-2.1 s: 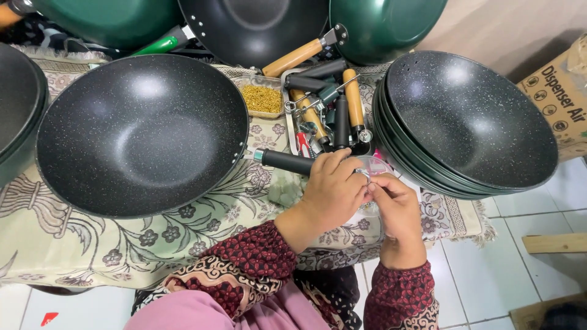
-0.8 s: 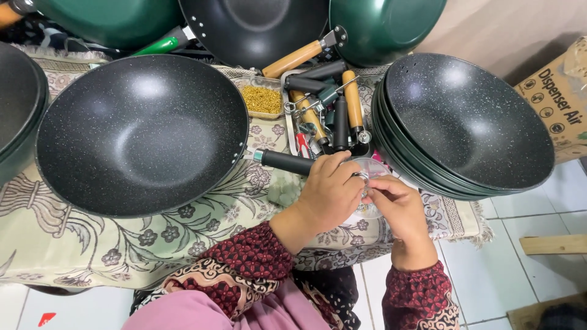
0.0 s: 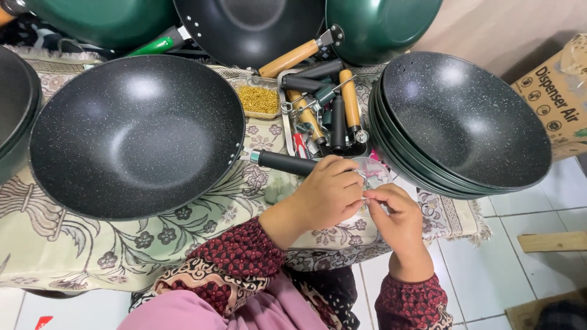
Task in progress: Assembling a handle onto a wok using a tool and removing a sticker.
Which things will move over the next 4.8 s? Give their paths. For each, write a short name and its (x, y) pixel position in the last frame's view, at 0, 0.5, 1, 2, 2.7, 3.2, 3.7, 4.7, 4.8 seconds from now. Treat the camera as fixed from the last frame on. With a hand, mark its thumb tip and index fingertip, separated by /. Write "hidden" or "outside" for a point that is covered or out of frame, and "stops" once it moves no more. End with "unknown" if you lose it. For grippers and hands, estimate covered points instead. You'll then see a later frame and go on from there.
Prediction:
left hand: (365, 197)/(361, 194) (364, 196)/(361, 196) (361, 198)/(357, 197) (364, 186)/(362, 187) (356, 189)/(358, 190) (354, 186)/(354, 191) (364, 186)/(355, 192) (353, 192)/(354, 192) (353, 192)/(354, 192)
right hand: (367, 199)/(365, 194) (362, 198)/(363, 189) (360, 197)/(358, 193) (362, 199)/(369, 190) (353, 198)/(350, 203) (358, 198)/(354, 200) (359, 195)/(353, 199) (353, 192)/(353, 187) (354, 192)/(354, 187)

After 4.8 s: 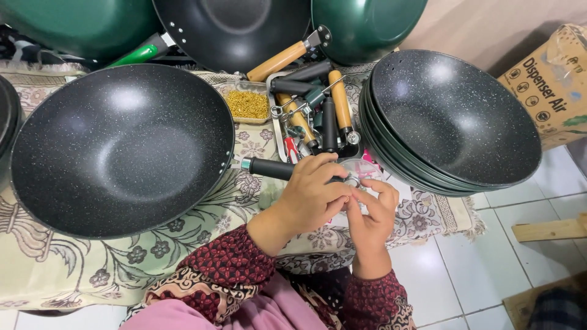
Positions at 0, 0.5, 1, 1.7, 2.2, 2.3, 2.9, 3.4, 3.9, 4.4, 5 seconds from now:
left hand: (346, 193)/(348, 193) (347, 190)/(348, 193) (351, 191)/(350, 192) (355, 188)/(352, 190) (359, 187)/(353, 191) (362, 188)/(353, 193) (355, 197)/(353, 196) (351, 195)/(349, 198) (351, 193)/(347, 196) stops
right hand: (347, 193)/(347, 188) (345, 190)/(344, 187) (356, 195)/(355, 196) (354, 197)/(354, 199) stops

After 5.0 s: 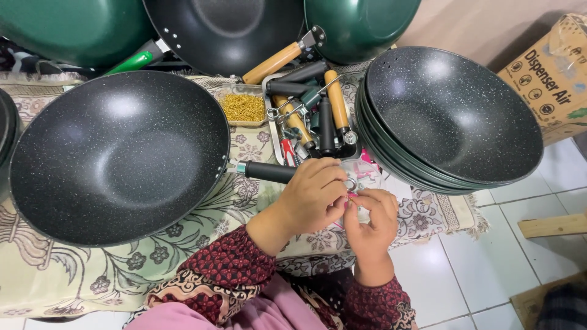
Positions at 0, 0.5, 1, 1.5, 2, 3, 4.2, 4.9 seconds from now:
pink and white hang tag: (350, 199) (348, 203) (346, 208) stops

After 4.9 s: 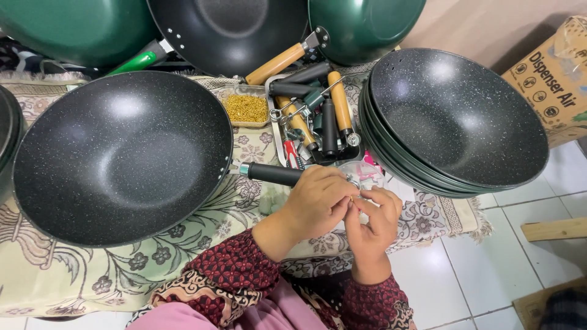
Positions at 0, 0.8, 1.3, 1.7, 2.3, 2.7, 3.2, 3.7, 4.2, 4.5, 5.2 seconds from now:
black speckled wok with black and green handle: (123, 159) (123, 159) (123, 159) (123, 159) (123, 159) (123, 159) (123, 159) (124, 160) (135, 157) (134, 157) (128, 161)
pink and white hang tag: (349, 212) (350, 213) (349, 216) (342, 215) (329, 215) stops
left hand: (350, 194)/(354, 196) (356, 199)/(353, 199) (358, 200)/(355, 199) (333, 211)/(335, 213) (289, 245)/(286, 231) (209, 265)/(211, 253) (128, 252)/(118, 232) (129, 247)/(129, 235) (120, 249)/(109, 233) (129, 248)/(120, 237) (141, 250)/(131, 237)
right hand: (349, 198)/(349, 201) (355, 203)/(354, 206) (359, 206)/(354, 206) (358, 208)/(359, 204) (290, 249)/(288, 243) (264, 248)/(266, 231) (240, 245)/(233, 233) (190, 222)/(186, 207) (221, 196)/(217, 182) (239, 209)/(235, 189) (265, 205)/(272, 180)

